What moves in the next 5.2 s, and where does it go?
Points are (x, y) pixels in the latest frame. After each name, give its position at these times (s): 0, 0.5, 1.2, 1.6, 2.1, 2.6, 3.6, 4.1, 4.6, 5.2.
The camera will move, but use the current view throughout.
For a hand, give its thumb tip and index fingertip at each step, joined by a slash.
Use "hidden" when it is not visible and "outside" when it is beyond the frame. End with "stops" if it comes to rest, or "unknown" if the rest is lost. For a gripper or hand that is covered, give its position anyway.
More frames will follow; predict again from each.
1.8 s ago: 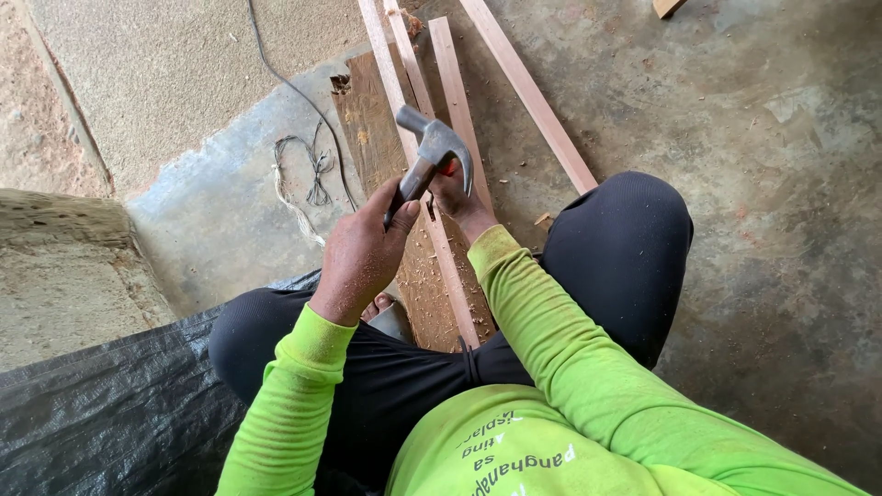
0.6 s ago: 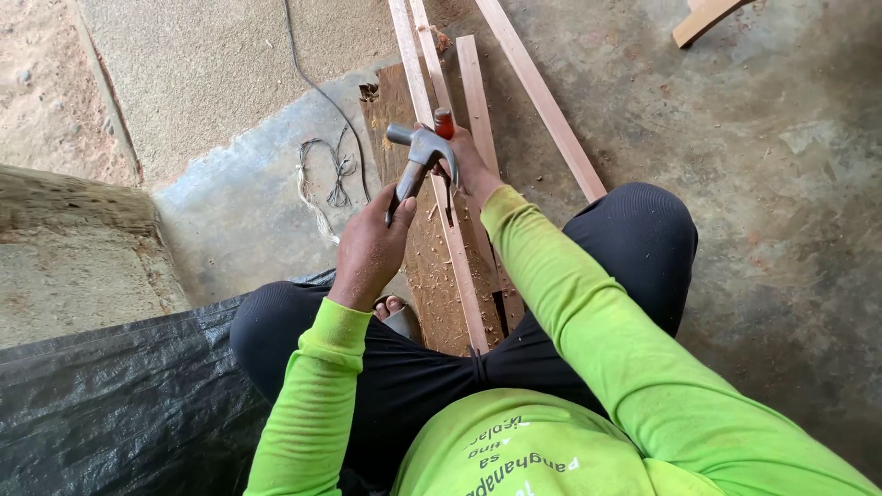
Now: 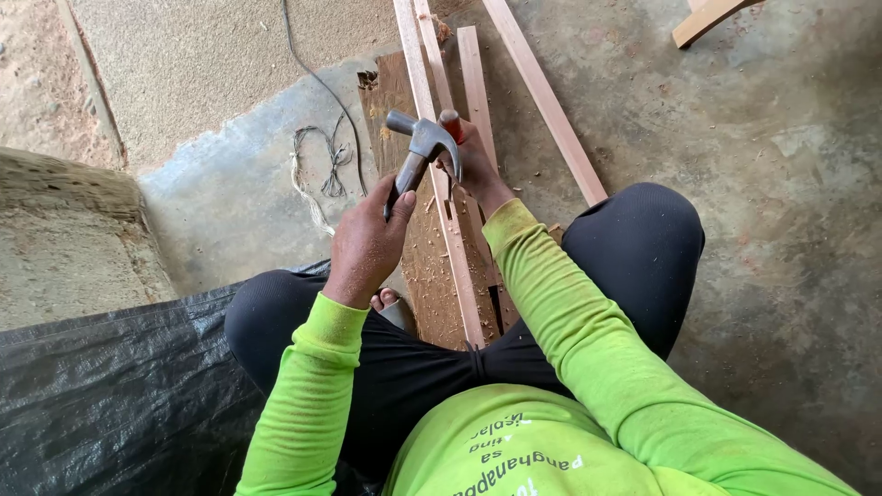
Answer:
steel claw hammer: (418, 156) (425, 160) (448, 164) (444, 160) (445, 162) (419, 155) (440, 169) (429, 161) (438, 168) (448, 167)
chisel with red-orange handle: (451, 139) (449, 161) (459, 181) (455, 178) hidden hidden (463, 191) (457, 167) (460, 179) (463, 187)
left hand: (411, 196)/(396, 176) (418, 200)/(402, 179) (437, 210)/(420, 178) (434, 202)/(416, 176) (437, 197)/(421, 188) (414, 194)/(401, 176) (428, 210)/(414, 182) (421, 204)/(406, 179) (428, 211)/(414, 183) (433, 211)/(416, 179)
right hand: (427, 144)/(432, 139) (429, 158)/(433, 159) (424, 167)/(433, 175) (426, 168)/(432, 173) (420, 156)/(429, 152) (429, 147)/(430, 146) (442, 183)/(448, 178) (437, 160)/(440, 156) (435, 172)/(441, 175) (435, 198)/(440, 175)

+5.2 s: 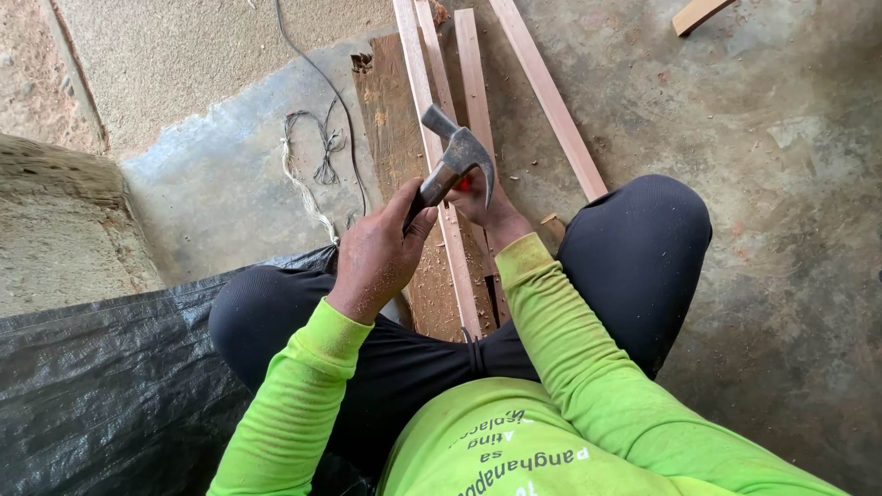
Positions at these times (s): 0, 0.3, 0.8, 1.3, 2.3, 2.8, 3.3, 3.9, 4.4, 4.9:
steel claw hammer: (449, 167) (444, 174) (450, 172) (448, 164) (431, 163) (443, 164) (454, 161) (439, 173) (438, 170) (440, 166)
right hand: (434, 196)/(438, 172) (435, 195)/(441, 176) (434, 192)/(436, 178) (428, 185)/(429, 171) (449, 138)/(442, 149) (437, 181)/(431, 168) (428, 189)/(429, 176) (419, 174)/(427, 165) (413, 165)/(429, 157) (415, 171)/(431, 165)

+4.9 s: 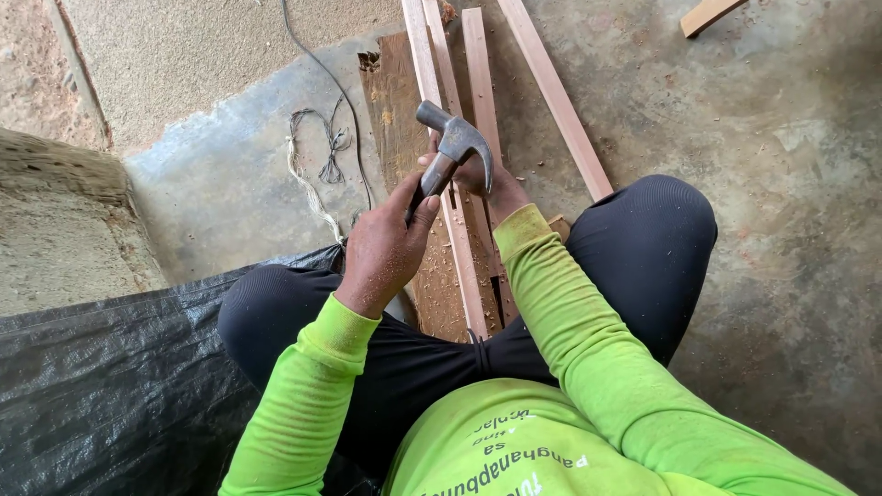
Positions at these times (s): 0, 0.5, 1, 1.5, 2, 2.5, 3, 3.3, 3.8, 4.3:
steel claw hammer: (446, 156) (435, 154) (431, 164) (437, 144) (440, 149) (442, 152) (469, 156) (475, 160) (467, 140) (435, 143)
chisel with red-orange handle: (452, 169) (450, 169) (453, 158) (456, 148) (467, 134) (457, 141) (468, 170) (470, 173) (458, 159) (451, 120)
left hand: (436, 201)/(422, 170) (428, 203)/(409, 169) (426, 205)/(407, 184) (432, 189)/(413, 158) (430, 193)/(414, 166) (432, 194)/(417, 170) (453, 201)/(440, 168) (457, 201)/(442, 168) (454, 184)/(436, 150) (427, 181)/(414, 160)
right hand: (420, 161)/(437, 156) (427, 176)/(435, 171) (429, 171)/(429, 168) (434, 159)/(433, 154) (440, 135)/(452, 137) (432, 146)/(443, 145) (441, 173)/(443, 169) (443, 163)/(447, 159) (439, 169)/(440, 163) (429, 122)/(429, 125)

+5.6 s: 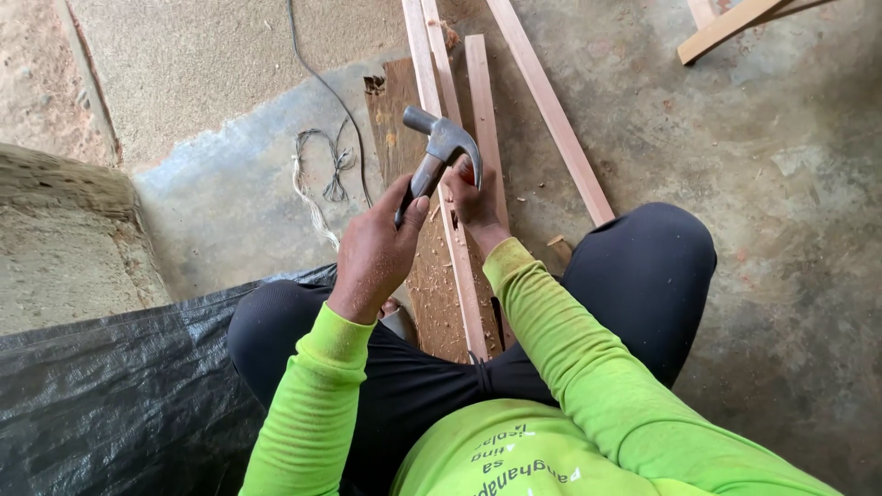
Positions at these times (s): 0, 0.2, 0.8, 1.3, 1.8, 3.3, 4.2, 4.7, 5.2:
steel claw hammer: (434, 157) (435, 153) (417, 150) (428, 152) (435, 155) (407, 142) (406, 142) (410, 144) (412, 148)
chisel with red-orange handle: (463, 175) (455, 179) (493, 147) (472, 175) (476, 182) (468, 160) stops
left hand: (424, 201)/(412, 172) (425, 198)/(412, 170) (409, 195)/(394, 168) (418, 197)/(403, 170) (425, 198)/(411, 170) (400, 186)/(386, 167) (399, 183)/(386, 168) (402, 185)/(388, 170) (404, 188)/(391, 172)
right hand: (447, 172)/(455, 180) (439, 173)/(444, 178) (473, 122)/(481, 134) (450, 165)/(458, 174) (459, 173)/(467, 183) (464, 159)/(462, 146) (445, 161)/(452, 153) stops

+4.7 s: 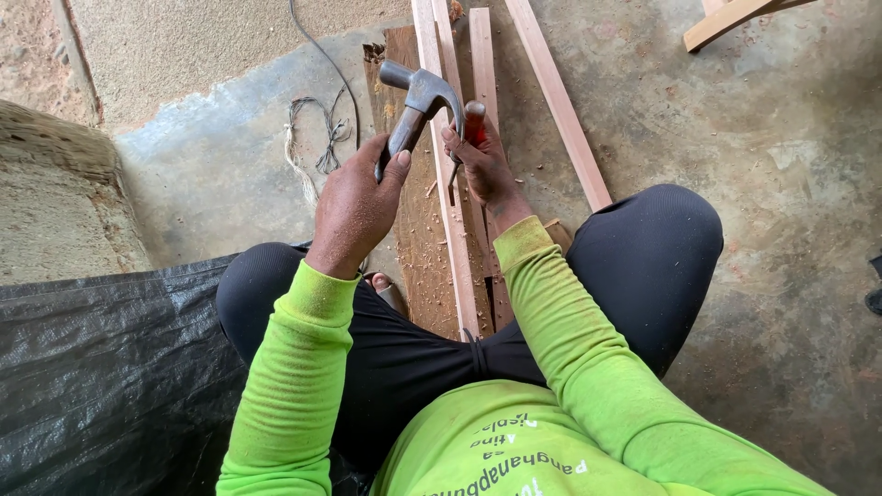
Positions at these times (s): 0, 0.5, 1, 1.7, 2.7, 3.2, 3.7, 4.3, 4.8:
steel claw hammer: (415, 112) (416, 115) (419, 119) (420, 121) (433, 117) (442, 107) (429, 117) (435, 122) (438, 125)
left hand: (404, 154)/(389, 138) (407, 157)/(392, 140) (409, 159)/(397, 142) (410, 161)/(396, 145) (427, 170)/(407, 137) (434, 167)/(410, 122) (423, 168)/(406, 136) (429, 171)/(410, 140) (430, 173)/(415, 144)
right hand: (446, 132)/(453, 127) (447, 128)/(453, 124) (447, 127)/(454, 122) (446, 128)/(452, 120) (436, 140)/(437, 129) (431, 141)/(433, 122) (447, 127)/(452, 120) (448, 133)/(455, 107) (446, 131)/(452, 104)

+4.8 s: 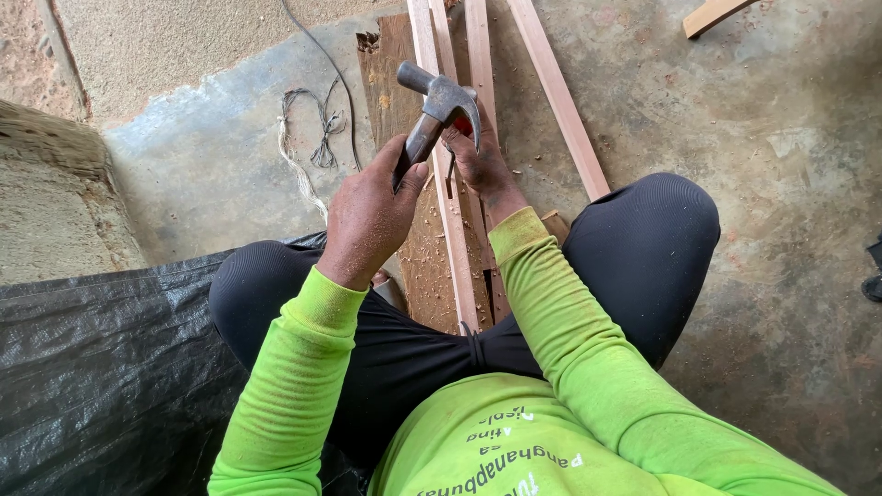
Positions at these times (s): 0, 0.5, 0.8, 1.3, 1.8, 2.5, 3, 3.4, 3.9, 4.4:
steel claw hammer: (431, 118) (433, 121) (439, 121) (450, 95) (436, 112) (442, 120) (438, 120) (431, 110) stops
chisel with red-orange handle: (460, 134) (461, 133) (464, 133) (459, 130) (466, 125) (465, 134) (464, 132) (450, 125) (444, 125) (456, 124)
left hand: (424, 167)/(408, 138) (427, 171)/(409, 140) (430, 171)/(413, 135) (439, 154)/(415, 102) (429, 165)/(410, 129) (433, 168)/(414, 134) (430, 169)/(412, 136) (424, 165)/(406, 128) stops
right hand: (441, 123)/(447, 95) (443, 125)/(452, 91) (440, 126)/(438, 111) (434, 130)/(434, 111) (450, 118)/(458, 93) (442, 125)/(438, 117) (443, 121)/(445, 101) (418, 130)/(418, 128) (413, 135)/(412, 125) (428, 123)/(426, 117)

